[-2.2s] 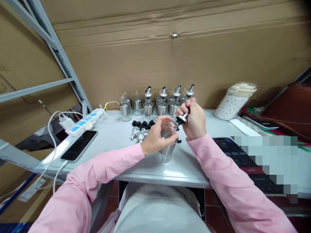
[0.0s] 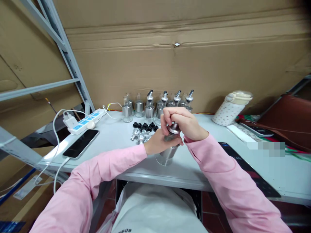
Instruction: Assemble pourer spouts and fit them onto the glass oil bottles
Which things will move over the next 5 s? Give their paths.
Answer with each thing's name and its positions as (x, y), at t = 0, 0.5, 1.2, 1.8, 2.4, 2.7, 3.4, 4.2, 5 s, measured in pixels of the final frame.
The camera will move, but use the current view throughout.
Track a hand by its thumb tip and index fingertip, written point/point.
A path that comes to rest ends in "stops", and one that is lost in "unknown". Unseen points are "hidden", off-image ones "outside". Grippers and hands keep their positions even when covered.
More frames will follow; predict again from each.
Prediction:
glass oil bottle with steel sleeve: (167, 149) (167, 140) (138, 105) stops
assembled silver and black pourer: (174, 128) (170, 118) (138, 93) (138, 96) stops
silver spout body: hidden hidden hidden hidden (151, 139) (154, 136) (160, 134) stops
small black nozzle tip: hidden hidden hidden hidden hidden hidden hidden (171, 139) (166, 132)
left hand: (183, 140)/(181, 144) (177, 126)/(171, 123) (143, 97)/(140, 97) (141, 101)/(135, 93) (158, 151)/(162, 131) (157, 147)/(160, 128) (159, 141)/(162, 134) stops
right hand: (168, 122)/(171, 124) (186, 99)/(178, 104) (195, 99)/(184, 105) (171, 111)/(170, 115) (156, 139)/(153, 137) (157, 141)/(154, 138) (157, 127)/(165, 134) (171, 137)/(170, 138) (167, 135)/(167, 134)

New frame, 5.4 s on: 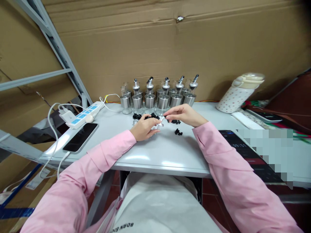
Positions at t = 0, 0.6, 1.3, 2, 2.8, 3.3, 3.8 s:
silver spout body: (160, 121) (160, 121) (161, 121) (162, 121) (161, 110) (161, 110) (159, 113)
left hand: (159, 131)/(161, 124) (160, 131)/(162, 124) (160, 130)/(162, 124) (160, 130)/(163, 123) (142, 116)/(145, 116) (137, 115)/(143, 114) (145, 111)/(149, 111)
right hand: (166, 119)/(163, 116) (165, 120)/(167, 118) (162, 116)/(168, 121) (166, 107)/(170, 120) (167, 105)/(169, 111) (167, 105)/(169, 111) (163, 113)/(167, 111)

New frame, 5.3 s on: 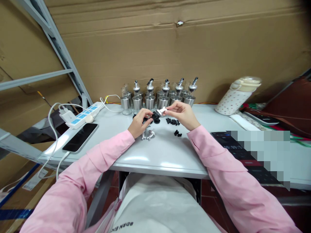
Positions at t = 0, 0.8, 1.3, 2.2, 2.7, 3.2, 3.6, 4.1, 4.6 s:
silver spout body: (161, 111) (160, 112) (161, 114) (160, 115) (159, 116) (159, 117) (160, 117) (157, 117) (156, 116)
left hand: (153, 119)/(153, 115) (153, 121)/(156, 115) (154, 123)/(160, 113) (154, 123)/(158, 114) (154, 126)/(158, 118) (154, 126)/(158, 119) (154, 126)/(158, 119) (152, 121)/(158, 116) (155, 121)/(158, 114)
right hand: (165, 113)/(170, 111) (164, 114)/(167, 111) (163, 115)/(166, 113) (162, 116)/(165, 114) (161, 117)/(164, 115) (161, 118)/(165, 115) (161, 118)/(165, 116) (158, 121)/(160, 121) (158, 124)/(156, 118)

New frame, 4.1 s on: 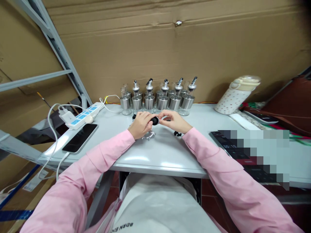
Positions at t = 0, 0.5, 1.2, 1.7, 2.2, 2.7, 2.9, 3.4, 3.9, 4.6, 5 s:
silver spout body: (156, 117) (156, 116) (154, 118) (155, 118) (154, 116) (154, 114) (154, 115) (156, 116) (154, 117) (154, 125) (154, 125)
black round stopper: (155, 121) (154, 120) (154, 122) (154, 121) (152, 121) (153, 119) (153, 120) (155, 121) (152, 121) (150, 127) (150, 127)
black spout lever cap: hidden hidden hidden hidden hidden hidden (169, 121) (170, 120) (161, 120) (160, 124) (160, 125)
left hand: (152, 121)/(157, 116) (155, 121)/(157, 114) (152, 125)/(150, 123) (152, 125)/(148, 124) (155, 123)/(155, 115) (154, 122)/(157, 115) (155, 123)/(157, 114) (155, 125)/(159, 119) (150, 126)/(153, 123) (154, 128)/(154, 123) (157, 130)/(154, 123)
right hand: (158, 121)/(160, 121) (157, 124)/(156, 118) (158, 126)/(157, 121) (157, 126)/(158, 121) (156, 123)/(159, 117) (160, 116)/(157, 115) (169, 110)/(166, 110) (169, 122)/(167, 122) (164, 123)/(164, 122) (159, 121)/(158, 118) (158, 122)/(159, 121)

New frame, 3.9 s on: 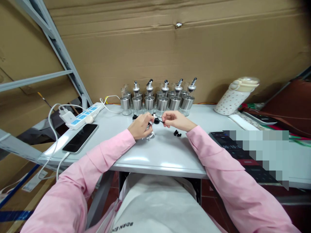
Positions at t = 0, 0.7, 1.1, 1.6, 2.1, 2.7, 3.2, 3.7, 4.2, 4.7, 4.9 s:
silver spout body: (154, 117) (154, 125) stops
black round stopper: (153, 122) (150, 127) (150, 127) (149, 128) (149, 127) (149, 127) (149, 127) (149, 126) (148, 127) hidden hidden
left hand: (151, 126)/(153, 123) (154, 128)/(154, 123) (157, 130)/(155, 123) (158, 131)/(153, 124) (159, 130)/(154, 121) (158, 130)/(154, 122) (158, 130)/(154, 123) (159, 131)/(153, 122) (154, 126)/(154, 124) (153, 125)/(154, 122) (155, 128)/(155, 123)
right hand: (164, 124)/(164, 122) (159, 122)/(158, 119) (158, 123)/(159, 121) (158, 126)/(158, 121) (159, 122)/(157, 116) (159, 121)/(157, 118) (159, 126)/(157, 119) (158, 125)/(158, 119) (157, 127)/(154, 119) (158, 129)/(157, 120) (158, 127)/(158, 120)

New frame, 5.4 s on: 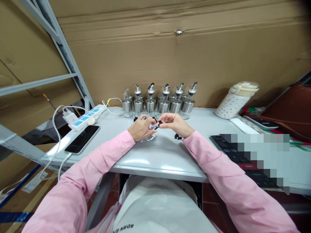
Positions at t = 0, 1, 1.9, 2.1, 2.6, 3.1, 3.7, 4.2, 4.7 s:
glass oil bottle with steel sleeve: (127, 107) (126, 101) (163, 136) stops
silver spout body: (153, 126) (166, 108) (181, 108) (173, 110) (169, 115) (168, 116) (167, 119) (167, 121) (167, 123)
black round stopper: hidden hidden (178, 112) (170, 115) (168, 120) (166, 121) (166, 124) (166, 126) (166, 127)
black spout lever cap: (158, 125) (169, 108) hidden hidden hidden hidden hidden hidden hidden
left hand: (156, 130)/(156, 122) (133, 108)/(124, 100) (166, 151)/(162, 131) stops
right hand: (158, 128)/(158, 121) (172, 106)/(175, 109) (190, 95)/(187, 101) (181, 96)/(181, 101) (169, 103)/(168, 101) (143, 108)/(147, 111) (154, 116)/(148, 118) (154, 117)/(147, 119) (157, 117)/(148, 122)

